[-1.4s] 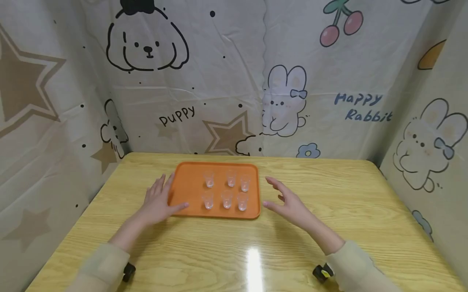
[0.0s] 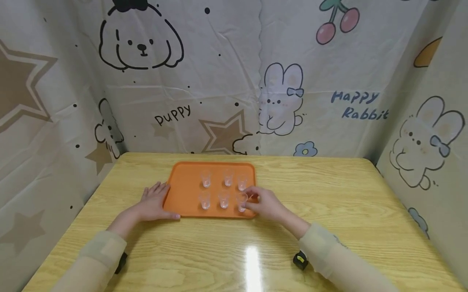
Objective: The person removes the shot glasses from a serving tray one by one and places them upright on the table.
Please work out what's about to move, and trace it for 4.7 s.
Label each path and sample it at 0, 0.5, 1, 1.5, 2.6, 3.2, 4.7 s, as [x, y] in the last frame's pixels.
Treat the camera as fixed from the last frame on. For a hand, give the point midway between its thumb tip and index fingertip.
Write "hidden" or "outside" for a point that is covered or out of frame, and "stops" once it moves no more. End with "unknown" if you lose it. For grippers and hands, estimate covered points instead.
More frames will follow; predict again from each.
clear shot glass: [241, 205] [259, 194] [273, 177] [276, 172] stops
right hand: [241, 199] [258, 188] [272, 173] [276, 167] [282, 158] [270, 158] [222, 195]

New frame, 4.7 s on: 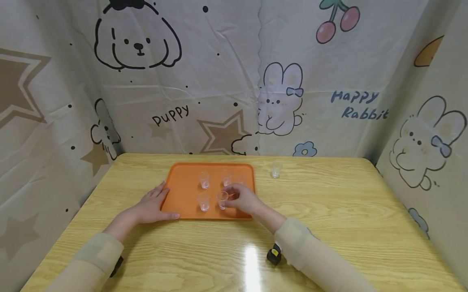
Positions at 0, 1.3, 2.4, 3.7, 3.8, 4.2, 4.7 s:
clear shot glass: [223, 201] [264, 179] [299, 166] [294, 172] stops
right hand: [221, 196] [262, 175] [297, 160] [295, 156] [294, 154] [289, 147] [269, 151]

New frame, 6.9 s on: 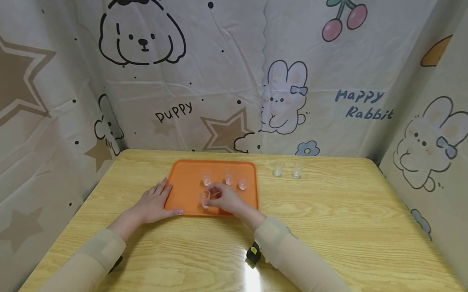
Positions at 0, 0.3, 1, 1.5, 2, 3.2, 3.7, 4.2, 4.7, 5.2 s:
clear shot glass: [205, 200] [205, 200] [221, 190] [248, 172] [283, 159] [319, 165] [315, 172] stops
right hand: [206, 197] [206, 196] [220, 185] [246, 166] [283, 152] [319, 158] [315, 167] [315, 166] [318, 161] [310, 156]

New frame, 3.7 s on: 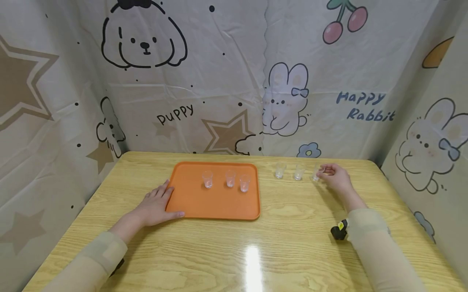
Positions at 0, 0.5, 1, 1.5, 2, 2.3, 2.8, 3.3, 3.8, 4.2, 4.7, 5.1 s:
clear shot glass: [244, 184] [244, 184] [244, 184] [244, 184] [244, 184] [244, 184] [244, 184] [244, 184] [244, 185] [249, 181] [267, 178] [279, 183]
right hand: [316, 169] [317, 168] [320, 163] [312, 158] [291, 161] [276, 164] [255, 171] [246, 178] [242, 181] [248, 177] [267, 173] [278, 176]

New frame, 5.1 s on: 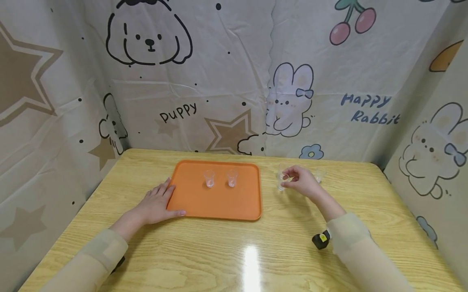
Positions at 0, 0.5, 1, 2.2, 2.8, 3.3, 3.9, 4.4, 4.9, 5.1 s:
clear shot glass: [232, 180] [232, 180] [232, 180] [232, 180] [232, 180] [232, 180] [232, 180] [232, 180] [239, 176] [245, 172]
right hand: [280, 177] [282, 181] [283, 179] [269, 164] [245, 166] [238, 171] [232, 174] [232, 177] [239, 171] [245, 167]

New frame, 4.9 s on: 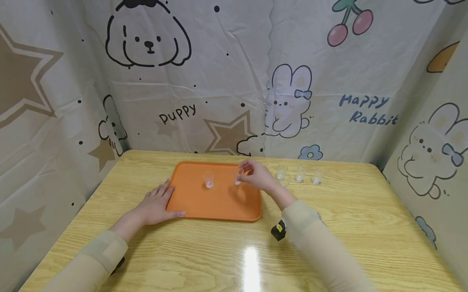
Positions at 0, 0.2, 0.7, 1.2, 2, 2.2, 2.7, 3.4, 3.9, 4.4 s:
clear shot glass: [238, 177] [244, 173] [262, 168] [289, 170] [302, 186] [302, 187] stops
right hand: [238, 172] [244, 168] [263, 162] [289, 164] [303, 180] [303, 183] [302, 185] [301, 175] [296, 163] [279, 149]

